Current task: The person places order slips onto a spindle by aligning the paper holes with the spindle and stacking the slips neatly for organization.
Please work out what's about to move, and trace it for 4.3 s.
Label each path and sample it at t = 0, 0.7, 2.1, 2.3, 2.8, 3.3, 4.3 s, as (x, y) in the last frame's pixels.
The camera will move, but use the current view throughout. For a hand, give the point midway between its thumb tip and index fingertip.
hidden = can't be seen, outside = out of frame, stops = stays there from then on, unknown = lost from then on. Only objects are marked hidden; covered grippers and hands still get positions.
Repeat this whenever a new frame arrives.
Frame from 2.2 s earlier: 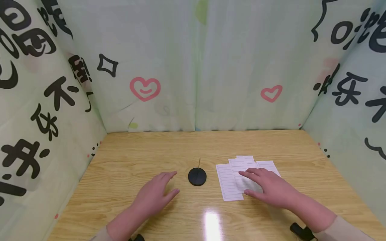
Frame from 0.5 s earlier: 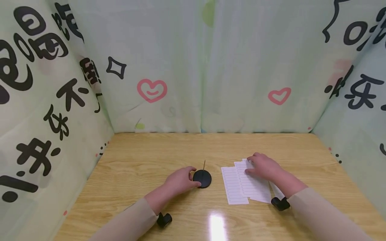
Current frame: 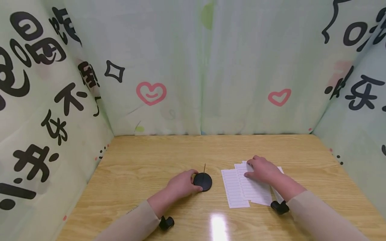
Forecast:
lined paper order slip: (247, 182) (247, 182) (249, 181) (249, 181) (249, 180) (245, 181) (221, 183)
left hand: (205, 180) (205, 179) (206, 180) (206, 180) (206, 180) (204, 180) (209, 160)
right hand: (251, 169) (250, 170) (252, 163) (253, 163) (254, 160) (249, 161) (226, 160)

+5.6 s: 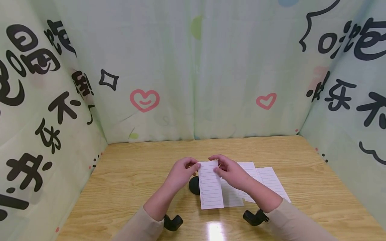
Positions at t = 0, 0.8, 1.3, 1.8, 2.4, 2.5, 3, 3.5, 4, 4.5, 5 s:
lined paper order slip: (210, 185) (213, 187) (214, 191) (212, 197) (215, 204) (214, 205) stops
lined paper order slip: (231, 194) (231, 194) (231, 194) (231, 194) (231, 194) (231, 194) (231, 194) (230, 190) (229, 187) (228, 186) (226, 178)
left hand: (205, 163) (204, 164) (204, 169) (202, 175) (201, 182) stops
right hand: (215, 163) (215, 165) (215, 168) (214, 175) (214, 181) (214, 181) (226, 176) (234, 175) (233, 177) (233, 170) (235, 161)

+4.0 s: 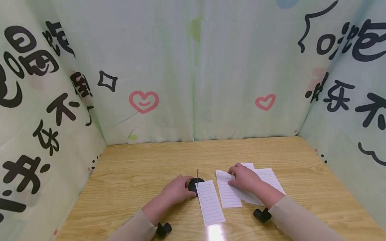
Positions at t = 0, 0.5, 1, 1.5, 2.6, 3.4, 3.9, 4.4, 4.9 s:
lined paper order slip: (229, 189) (228, 187) (225, 179) (225, 177) (211, 185) (210, 187) (210, 187) (209, 187) (210, 191)
left hand: (200, 185) (200, 185) (200, 185) (200, 185) (200, 165) (205, 167) (204, 167) (203, 166) (202, 170)
right hand: (233, 178) (233, 171) (235, 162) (236, 159) (221, 166) (218, 167) (218, 167) stops

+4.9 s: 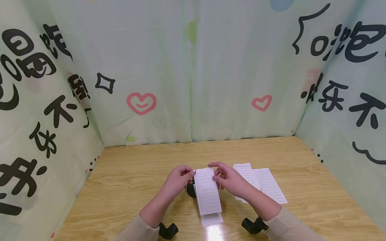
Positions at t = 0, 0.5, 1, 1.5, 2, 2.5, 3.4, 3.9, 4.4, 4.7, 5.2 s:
lined paper order slip: (207, 191) (207, 198) (209, 202) (210, 201) (207, 203) stops
lined paper order slip: (247, 175) (247, 175) (247, 175) (247, 175) (247, 175) (247, 175) (245, 178) (240, 174) (230, 177) (224, 179) (206, 184)
left hand: (200, 171) (200, 179) (199, 184) (198, 185) (197, 182) (198, 185) (198, 185) (198, 185) (198, 185) (197, 181) (202, 170)
right hand: (214, 170) (213, 178) (213, 182) (213, 182) (224, 175) (245, 165) (250, 166) (249, 161) (237, 162) (230, 165) (216, 166)

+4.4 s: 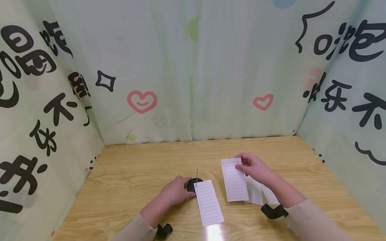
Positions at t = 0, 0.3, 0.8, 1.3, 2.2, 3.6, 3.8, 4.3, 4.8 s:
lined paper order slip: (235, 179) (228, 181) (211, 185) (210, 185) (209, 186) (209, 199) (209, 201) stops
left hand: (199, 185) (198, 180) (202, 169) (204, 166) (201, 165) (200, 178) (200, 180) (199, 183) (197, 182)
right hand: (238, 162) (231, 165) (217, 166) (215, 166) (213, 167) (215, 180) (215, 182) (214, 184) (218, 180)

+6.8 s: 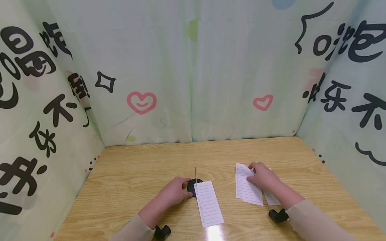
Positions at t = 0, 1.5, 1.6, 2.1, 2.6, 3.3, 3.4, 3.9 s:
lined paper order slip: (245, 182) (234, 178) (232, 179) (221, 181) (210, 183) stops
left hand: (197, 185) (197, 185) (197, 185) (196, 179) (200, 166) stops
right hand: (252, 173) (242, 160) (240, 160) (229, 162) (218, 163) stops

